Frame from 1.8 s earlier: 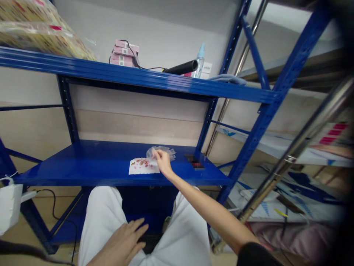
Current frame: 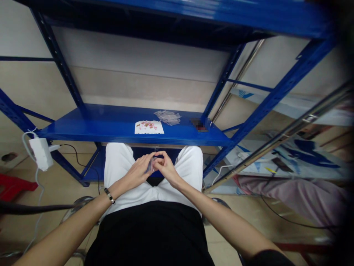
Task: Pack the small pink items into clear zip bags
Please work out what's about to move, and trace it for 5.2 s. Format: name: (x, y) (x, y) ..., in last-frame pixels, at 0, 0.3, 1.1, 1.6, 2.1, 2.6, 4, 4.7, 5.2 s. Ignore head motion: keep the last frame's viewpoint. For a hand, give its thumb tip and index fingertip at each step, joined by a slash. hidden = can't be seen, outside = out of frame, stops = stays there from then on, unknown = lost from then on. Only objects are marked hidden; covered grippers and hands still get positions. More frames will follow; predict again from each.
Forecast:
small clear zip bag: (153, 163) (150, 163) (145, 156) (142, 152) (139, 152) (140, 152) (140, 159) (138, 155) (139, 155)
left hand: (154, 169)/(157, 154) (154, 167)/(156, 164) (153, 185)/(156, 183) (150, 153)/(146, 154) (149, 147)/(144, 151) (149, 149)/(144, 154) (152, 151)/(149, 153) (148, 147)/(146, 148) (148, 146)/(149, 149)
right hand: (154, 163)/(157, 155) (162, 162)/(154, 162) (158, 192)/(154, 192) (151, 143)/(145, 143) (156, 128)/(157, 129) (142, 140)/(143, 142) (152, 125)/(152, 125) (157, 125)/(157, 125) (156, 127)/(156, 127)

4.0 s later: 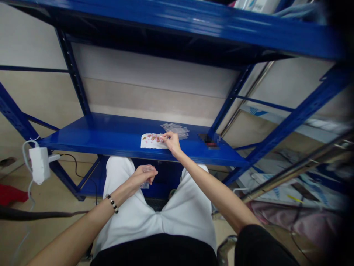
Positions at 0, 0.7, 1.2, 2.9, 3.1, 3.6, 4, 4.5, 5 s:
small clear zip bag: (146, 180) (144, 176) (145, 175) (139, 172) (139, 170) (133, 148) hidden hidden hidden
left hand: (160, 171)/(156, 173) (156, 167)/(154, 167) (156, 165)/(156, 168) (147, 160)/(148, 158) (147, 159)/(147, 161) (139, 143)/(140, 141) (137, 139)/(140, 134) (138, 141)/(141, 137) (138, 139)/(141, 133)
right hand: (160, 139)/(160, 140) (165, 139)/(165, 140) (163, 141)/(163, 141) (151, 139)/(151, 140) (152, 138)/(152, 139) (153, 139)/(152, 140) (151, 140)/(152, 141) (154, 139)/(153, 141) (155, 149)/(151, 147)

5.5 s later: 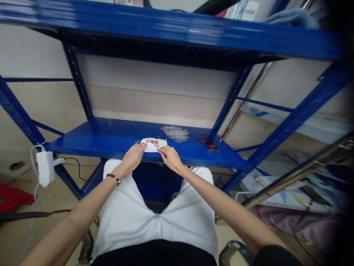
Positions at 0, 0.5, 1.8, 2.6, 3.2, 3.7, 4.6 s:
small clear zip bag: hidden hidden hidden hidden (149, 175) (148, 198) (156, 210)
small pink item: hidden hidden hidden (158, 136) (156, 122) (155, 180) (158, 190)
left hand: (143, 152)/(148, 145) (145, 151)/(151, 144) (146, 155)/(151, 148) (144, 153)/(150, 146) (153, 172)/(158, 171) (161, 190)/(159, 188) (169, 209)/(167, 209)
right hand: (162, 153)/(157, 151) (167, 142)/(160, 135) (168, 146)/(159, 138) (157, 135)/(158, 136) (154, 120)/(156, 119) (156, 176)/(160, 167) (158, 189)/(161, 179)

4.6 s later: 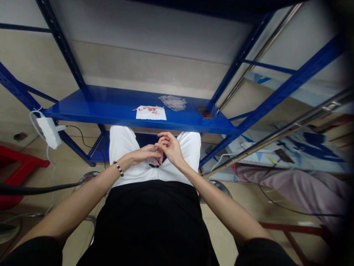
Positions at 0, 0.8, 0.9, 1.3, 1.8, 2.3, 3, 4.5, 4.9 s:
small clear zip bag: (155, 158) (154, 165) (154, 165) (156, 155) (154, 156) (154, 149) (157, 153) (134, 124) (141, 137)
small pink item: (134, 110) (134, 110) (134, 110) (134, 110) (134, 110) (134, 110) (134, 110) (133, 109) (149, 118)
left hand: (165, 156)/(163, 158) (165, 162)/(166, 159) (164, 160)/(166, 158) (166, 157)/(166, 159) (163, 150)/(163, 151) (159, 146)/(165, 144) (161, 151)/(163, 151) (125, 114)/(140, 116) (136, 124)/(148, 128)
right hand: (156, 144)/(159, 136) (155, 151)/(154, 152) (154, 151)/(153, 151) (158, 146)/(156, 148) (157, 147)/(150, 141) (161, 145)/(154, 133) (161, 144)/(153, 140) (132, 107)/(132, 108) (148, 114)/(149, 116)

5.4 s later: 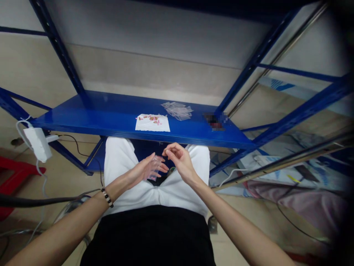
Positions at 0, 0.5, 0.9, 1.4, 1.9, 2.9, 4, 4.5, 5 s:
small clear zip bag: (153, 168) (156, 182) (154, 182) (160, 168) (157, 158) (163, 162) (163, 165) (165, 167) (161, 161)
left hand: (154, 152)/(165, 162) (158, 162)/(169, 178) (155, 161)/(166, 178) (164, 180)/(169, 174) (161, 170)/(164, 172) (165, 182)/(161, 188) (168, 185)/(161, 192) (159, 180)/(159, 183) (164, 171)/(161, 173)
right hand: (167, 149)/(167, 150) (158, 167)/(156, 168) (157, 167)/(156, 173) (163, 164)/(161, 167) (170, 158)/(176, 145) (169, 166)/(168, 171) (162, 173)/(162, 169) (166, 168)/(163, 165) (162, 168)/(162, 161)

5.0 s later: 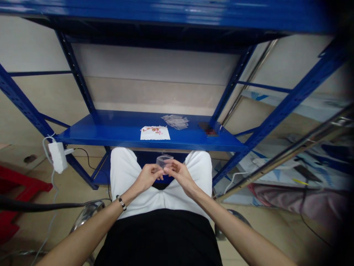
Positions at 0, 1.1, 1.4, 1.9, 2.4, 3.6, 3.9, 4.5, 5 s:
small clear zip bag: (164, 163) (163, 173) (163, 177) (162, 179) (163, 179) (127, 135) (124, 133) stops
left hand: (167, 171)/(165, 174) (162, 162)/(160, 165) (165, 167)/(163, 173) (165, 168)/(162, 179) (166, 169)/(164, 177) (128, 128)/(128, 124) (139, 129)/(140, 128) (145, 129)/(143, 132) (149, 129)/(147, 131)
right hand: (166, 168)/(165, 163) (169, 164)/(166, 167) (167, 165)/(166, 170) (168, 166)/(165, 176) (166, 165)/(165, 172) (164, 140)/(161, 142) (169, 134)/(166, 135) (193, 115)/(190, 116) (182, 120)/(181, 125)

